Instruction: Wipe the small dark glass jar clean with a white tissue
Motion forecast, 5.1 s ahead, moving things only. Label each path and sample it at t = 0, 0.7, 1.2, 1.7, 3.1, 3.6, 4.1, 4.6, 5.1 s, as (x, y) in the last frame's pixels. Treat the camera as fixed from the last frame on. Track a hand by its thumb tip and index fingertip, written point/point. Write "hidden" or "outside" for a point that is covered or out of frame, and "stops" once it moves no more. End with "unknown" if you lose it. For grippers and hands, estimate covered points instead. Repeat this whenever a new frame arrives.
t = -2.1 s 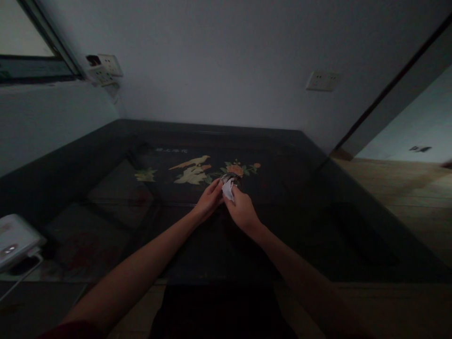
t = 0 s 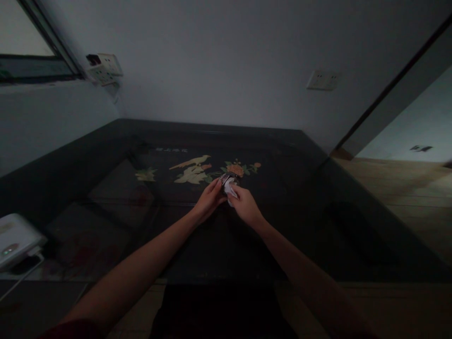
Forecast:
right hand: (229, 197)/(220, 193) (234, 198)/(221, 193) (228, 193)/(221, 183) (233, 197)/(224, 196) (232, 197)/(226, 194) (231, 193)/(225, 185) (233, 200)/(222, 193) (233, 199)/(224, 194) (230, 195)/(220, 184)

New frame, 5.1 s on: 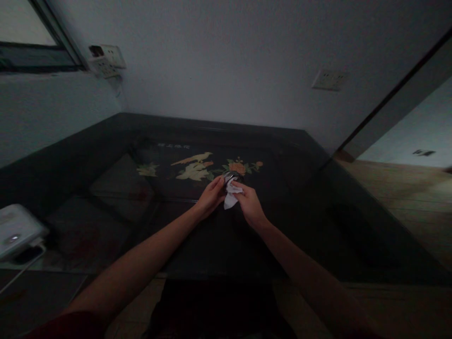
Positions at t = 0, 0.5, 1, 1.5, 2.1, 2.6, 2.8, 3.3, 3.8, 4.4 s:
white tissue: (232, 194) (236, 186) (234, 197) (233, 191) (233, 191) (232, 196) (234, 190) (236, 189) (230, 194) (237, 186)
right hand: (232, 193)/(223, 182) (234, 196)/(226, 193) (233, 193)/(222, 187) (237, 197)/(224, 192) (236, 197)/(224, 192) (231, 194)/(221, 185) (236, 196)/(224, 192) (235, 197)/(227, 195) (231, 194)/(220, 182) (233, 195)/(228, 195)

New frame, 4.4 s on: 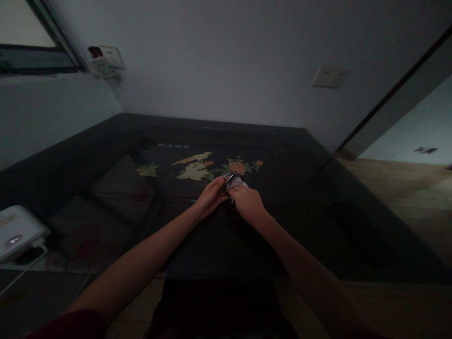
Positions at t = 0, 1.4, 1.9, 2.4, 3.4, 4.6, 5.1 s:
right hand: (233, 194)/(228, 194) (235, 195)/(223, 191) (233, 195)/(221, 189) (236, 197)/(228, 197) (237, 196)/(226, 194) (236, 195)/(225, 185) (239, 193)/(227, 184)

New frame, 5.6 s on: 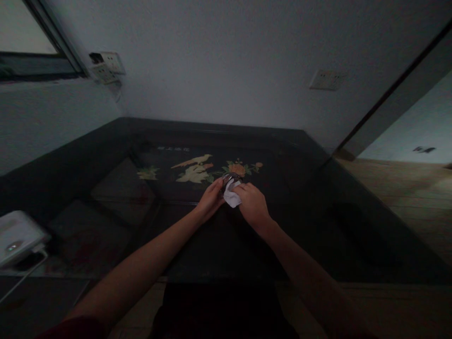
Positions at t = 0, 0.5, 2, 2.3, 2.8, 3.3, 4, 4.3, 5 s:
white tissue: (232, 195) (233, 191) (228, 190) (228, 189) (229, 190) (239, 187) (230, 181) (234, 181) (230, 188)
right hand: (239, 195)/(231, 193) (239, 195)/(227, 189) (231, 198)/(225, 192) (231, 197)/(226, 191) (230, 196)/(226, 193) (231, 198)/(230, 189) (228, 195)/(223, 186) (228, 194)/(227, 182) (222, 197)/(222, 183)

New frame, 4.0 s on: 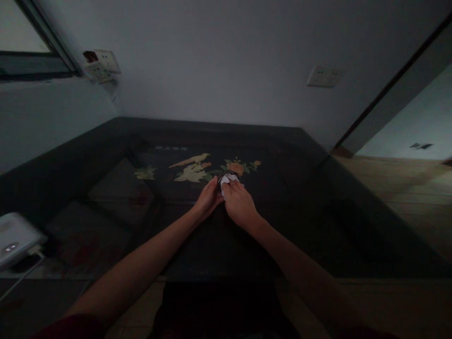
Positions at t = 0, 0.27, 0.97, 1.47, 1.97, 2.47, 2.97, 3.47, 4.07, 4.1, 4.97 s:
right hand: (226, 194)/(221, 185) (227, 192)/(226, 181) (220, 196)/(220, 181) (222, 199)/(219, 188) (222, 199)/(219, 184) (225, 197)/(222, 195) (223, 196)/(220, 186) (224, 194)/(219, 185) (227, 195)/(224, 191) (227, 195)/(224, 193) (221, 196)/(222, 187)

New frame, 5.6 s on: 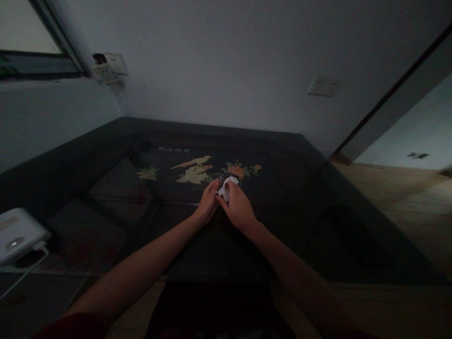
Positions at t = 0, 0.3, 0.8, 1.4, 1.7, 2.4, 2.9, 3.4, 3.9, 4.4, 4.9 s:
right hand: (218, 196)/(223, 184) (227, 189)/(224, 188) (218, 196)/(223, 186) (218, 195)/(221, 193) (224, 194)/(224, 191) (214, 201)/(222, 184) (218, 196)/(219, 191) (212, 205)/(220, 194) (213, 203)/(226, 194) (211, 203)/(220, 187) (214, 200)/(222, 187)

